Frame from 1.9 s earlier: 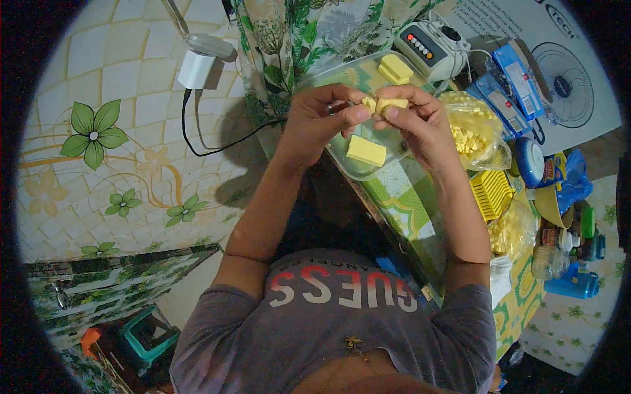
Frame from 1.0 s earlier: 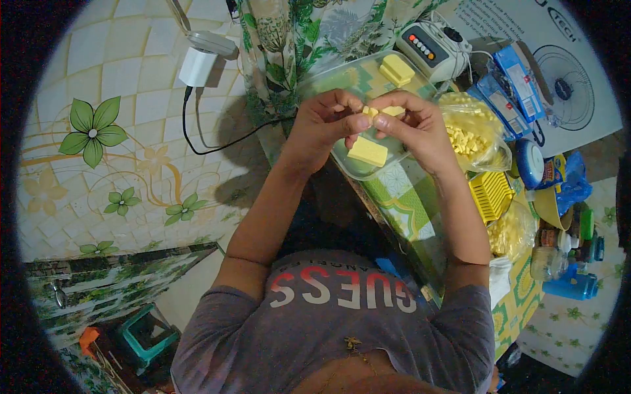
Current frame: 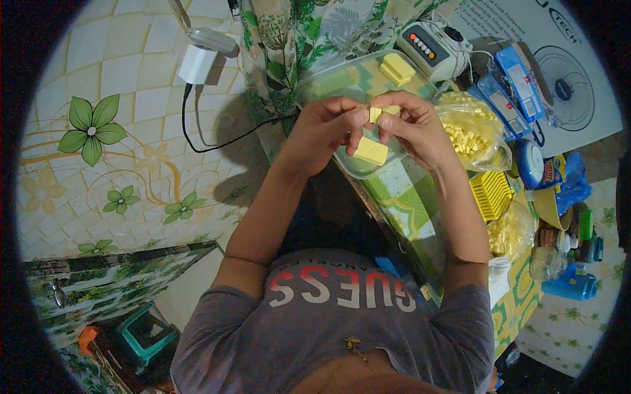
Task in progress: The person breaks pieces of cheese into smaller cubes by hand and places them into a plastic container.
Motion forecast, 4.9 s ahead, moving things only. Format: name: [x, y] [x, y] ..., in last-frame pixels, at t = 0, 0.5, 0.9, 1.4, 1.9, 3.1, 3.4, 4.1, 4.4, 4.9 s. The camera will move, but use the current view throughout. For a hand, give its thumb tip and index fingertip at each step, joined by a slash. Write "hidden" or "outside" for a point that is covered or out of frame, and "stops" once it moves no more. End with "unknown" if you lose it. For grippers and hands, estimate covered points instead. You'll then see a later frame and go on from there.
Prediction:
small yellow cheese stick: [388, 111] [385, 110] [383, 112] [386, 110] [383, 111] hidden hidden [479, 126] [473, 124] [479, 131]
left hand: [362, 115]/[367, 123] [355, 108]/[361, 113] [353, 105]/[358, 114] [350, 105]/[358, 111] [350, 108]/[358, 112] [442, 124]/[434, 122] [445, 126]/[439, 119] [459, 117]/[458, 110] [463, 119]/[464, 111] [454, 114]/[454, 111]
right hand: [381, 120]/[372, 106] [372, 122]/[369, 100] [367, 123]/[367, 102] [370, 121]/[368, 98] [369, 123]/[368, 102] [476, 150]/[472, 137] [465, 146]/[464, 135] [468, 123]/[465, 119] [468, 125]/[465, 121] [464, 132]/[467, 123]

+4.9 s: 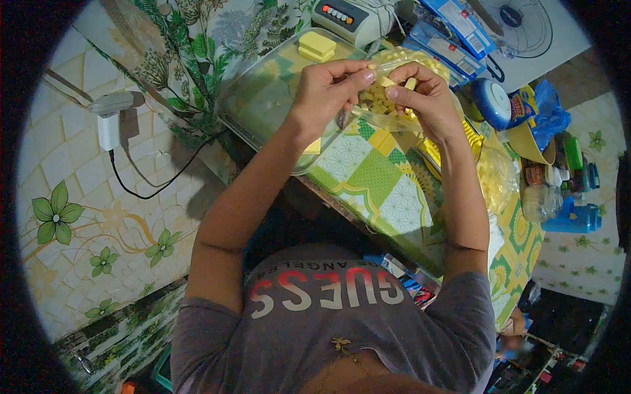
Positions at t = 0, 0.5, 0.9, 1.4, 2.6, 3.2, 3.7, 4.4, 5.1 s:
clear plastic bag of cheese cubes: [393, 95] [398, 91] [399, 90] [402, 96] [408, 107] stops
left hand: [371, 76]/[374, 72] [367, 93]/[361, 88] [360, 76]/[354, 73] [360, 90]/[356, 87] [334, 90]/[357, 82] [385, 98]/[382, 93] [401, 87]/[399, 75] [390, 89]/[387, 84] [404, 84]/[400, 77]
right hand: [389, 92]/[392, 80] [414, 114]/[410, 98] [416, 112]/[413, 79] [411, 145]/[399, 134] [411, 87]/[401, 74] [421, 80]/[411, 64] [413, 85]/[408, 68] [410, 94]/[409, 83] [413, 87]/[407, 73]

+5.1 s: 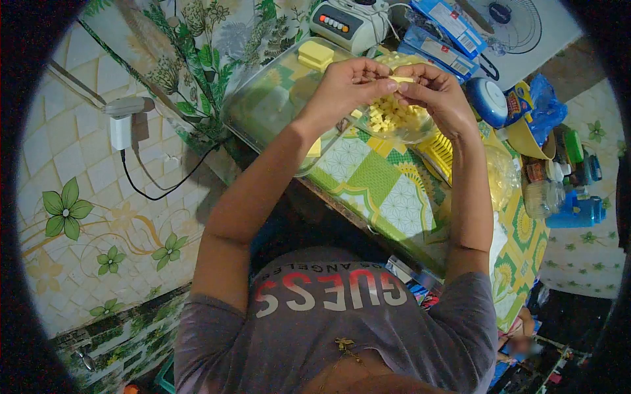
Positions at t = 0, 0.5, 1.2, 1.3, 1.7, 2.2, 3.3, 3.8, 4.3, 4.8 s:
yellow cheese slab: [314, 148] [314, 148] [314, 148] [314, 148] [314, 148] [314, 148] [314, 148] [314, 148] [286, 145] [273, 110]
left hand: [394, 84]/[392, 79] [389, 95]/[390, 89] [389, 83]/[391, 77] [387, 82]/[390, 78] [389, 92]/[387, 87] [391, 80]/[393, 75] [379, 95]/[377, 88] [312, 81]/[316, 68] [259, 116]/[263, 109] [287, 123]/[287, 112]
right hand: [404, 87]/[398, 75] [413, 80]/[405, 66] [402, 84]/[397, 74] [403, 84]/[397, 73] [412, 78]/[404, 65] [407, 80]/[402, 70] [411, 87]/[407, 80] [400, 96]/[394, 88] [306, 161]/[290, 132] [291, 129]/[295, 86]

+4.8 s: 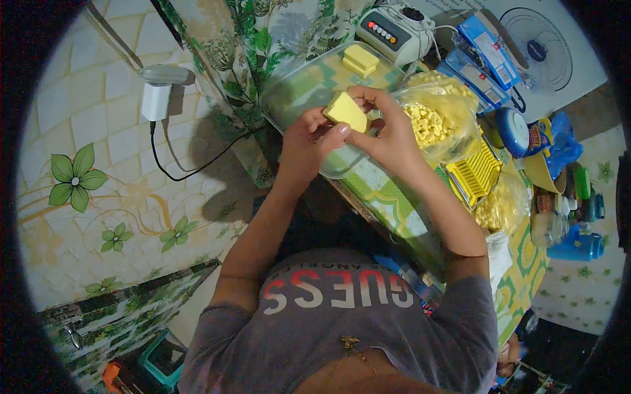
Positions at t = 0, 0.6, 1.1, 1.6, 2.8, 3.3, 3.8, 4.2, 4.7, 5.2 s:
yellow cheese slab: [346, 112] [341, 111] [342, 116] [341, 115] [343, 127] [346, 132] [355, 121] [350, 148] stops
narrow yellow cheese strip: hidden hidden hidden hidden hidden hidden [329, 133] [322, 122] [348, 120] [359, 125]
left hand: [340, 125]/[339, 114] [342, 132]/[339, 111] [339, 138]/[337, 125] [341, 144]/[335, 128] [329, 133]/[321, 96] [328, 123]/[329, 106] [320, 125]/[325, 107] [309, 117]/[313, 97] [331, 123]/[327, 108] [336, 135]/[337, 134]
right hand: [343, 132]/[353, 90] [356, 131]/[352, 95] [359, 133]/[349, 98] [357, 131]/[349, 98] [353, 128]/[347, 101] [351, 122]/[345, 104] [358, 112]/[351, 104] [347, 124]/[344, 108] [355, 125]/[348, 112] [350, 132]/[345, 117]

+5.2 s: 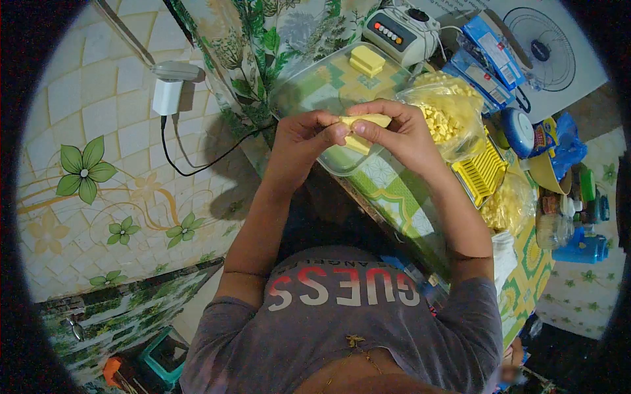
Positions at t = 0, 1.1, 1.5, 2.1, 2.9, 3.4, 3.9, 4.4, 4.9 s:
left hand: [343, 131]/[344, 131] [342, 122]/[350, 117] [324, 114]/[341, 109] [341, 120]/[348, 115] [346, 119]/[349, 114] [322, 115]/[338, 111] [345, 119]/[347, 114] [341, 119]/[346, 116] [320, 112]/[339, 112]
right hand: [356, 128]/[351, 114] [362, 124]/[356, 109] [360, 119]/[356, 108] [358, 125]/[353, 114] [358, 122]/[352, 112] stops

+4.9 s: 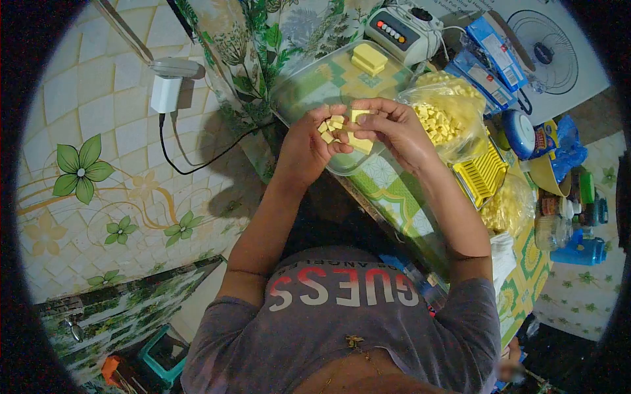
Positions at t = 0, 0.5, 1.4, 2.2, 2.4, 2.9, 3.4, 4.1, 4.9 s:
narrow yellow cheese strip: [359, 115] [356, 118] [352, 116] [372, 107] hidden hidden hidden hidden hidden
left hand: [323, 112]/[342, 111] [345, 121]/[349, 117] [347, 120]/[347, 113] [334, 115]/[343, 114] [357, 111]/[358, 111] [447, 113]/[430, 114] [440, 115]/[439, 107] [434, 106]/[438, 102] [359, 101]/[345, 91]
right hand: [363, 119]/[354, 106] [361, 122]/[353, 112] [359, 120]/[353, 110] [378, 114]/[370, 101] [418, 113]/[419, 103] [458, 114]/[449, 103] [464, 114]/[451, 101] [457, 114]/[451, 102] [399, 134]/[394, 123]

